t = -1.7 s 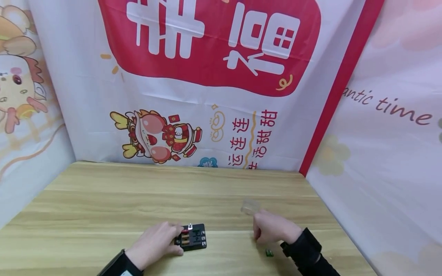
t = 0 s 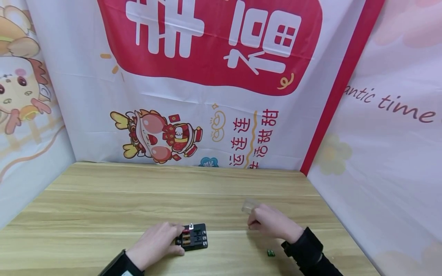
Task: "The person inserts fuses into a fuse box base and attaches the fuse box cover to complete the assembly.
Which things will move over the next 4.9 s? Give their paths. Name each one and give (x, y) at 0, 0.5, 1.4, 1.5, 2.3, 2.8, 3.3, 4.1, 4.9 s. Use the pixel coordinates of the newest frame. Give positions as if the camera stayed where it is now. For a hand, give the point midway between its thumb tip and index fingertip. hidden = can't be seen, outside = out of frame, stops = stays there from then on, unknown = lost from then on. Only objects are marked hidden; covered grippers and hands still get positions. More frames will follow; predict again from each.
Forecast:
orange blade fuse: hidden hidden (240, 227) (238, 226) (230, 226) (224, 225) (216, 224) (209, 224) (198, 229)
right hand: (248, 227) (244, 225) (237, 224) (236, 223) (227, 224) (221, 224) (213, 223) (205, 223) (195, 230)

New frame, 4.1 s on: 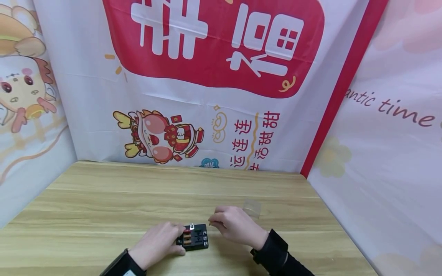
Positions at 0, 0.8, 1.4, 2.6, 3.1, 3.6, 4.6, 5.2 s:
orange blade fuse: (210, 224) (199, 230) hidden hidden hidden hidden hidden hidden
right hand: (207, 223) (196, 230) (194, 234) stops

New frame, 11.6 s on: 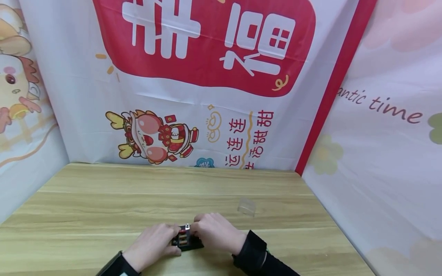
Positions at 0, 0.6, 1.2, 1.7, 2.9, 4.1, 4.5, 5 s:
right hand: (191, 234) (196, 230) (203, 221) (213, 221) (244, 230) (254, 245) stops

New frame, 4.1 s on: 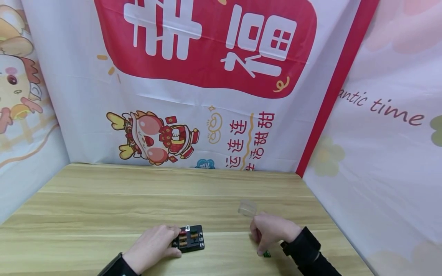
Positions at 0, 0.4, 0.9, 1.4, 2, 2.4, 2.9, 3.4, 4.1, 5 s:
green blade fuse: (267, 254) (267, 254) (267, 254) (267, 254) hidden hidden hidden hidden (250, 227) (242, 227)
right hand: (254, 247) (253, 247) (252, 247) (255, 248) (261, 251) (258, 250) (258, 247) (258, 238) (247, 227) (239, 226)

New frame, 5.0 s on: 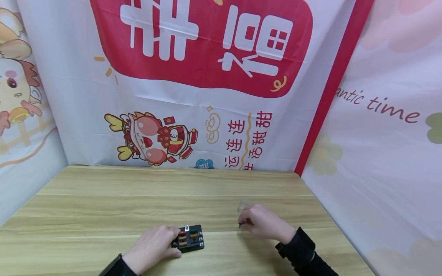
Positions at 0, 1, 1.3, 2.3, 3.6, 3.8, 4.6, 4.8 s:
green blade fuse: (240, 226) (224, 229) (217, 230) (197, 239) hidden hidden hidden hidden
right hand: (238, 225) (221, 229) (214, 230) (195, 238) (190, 242) stops

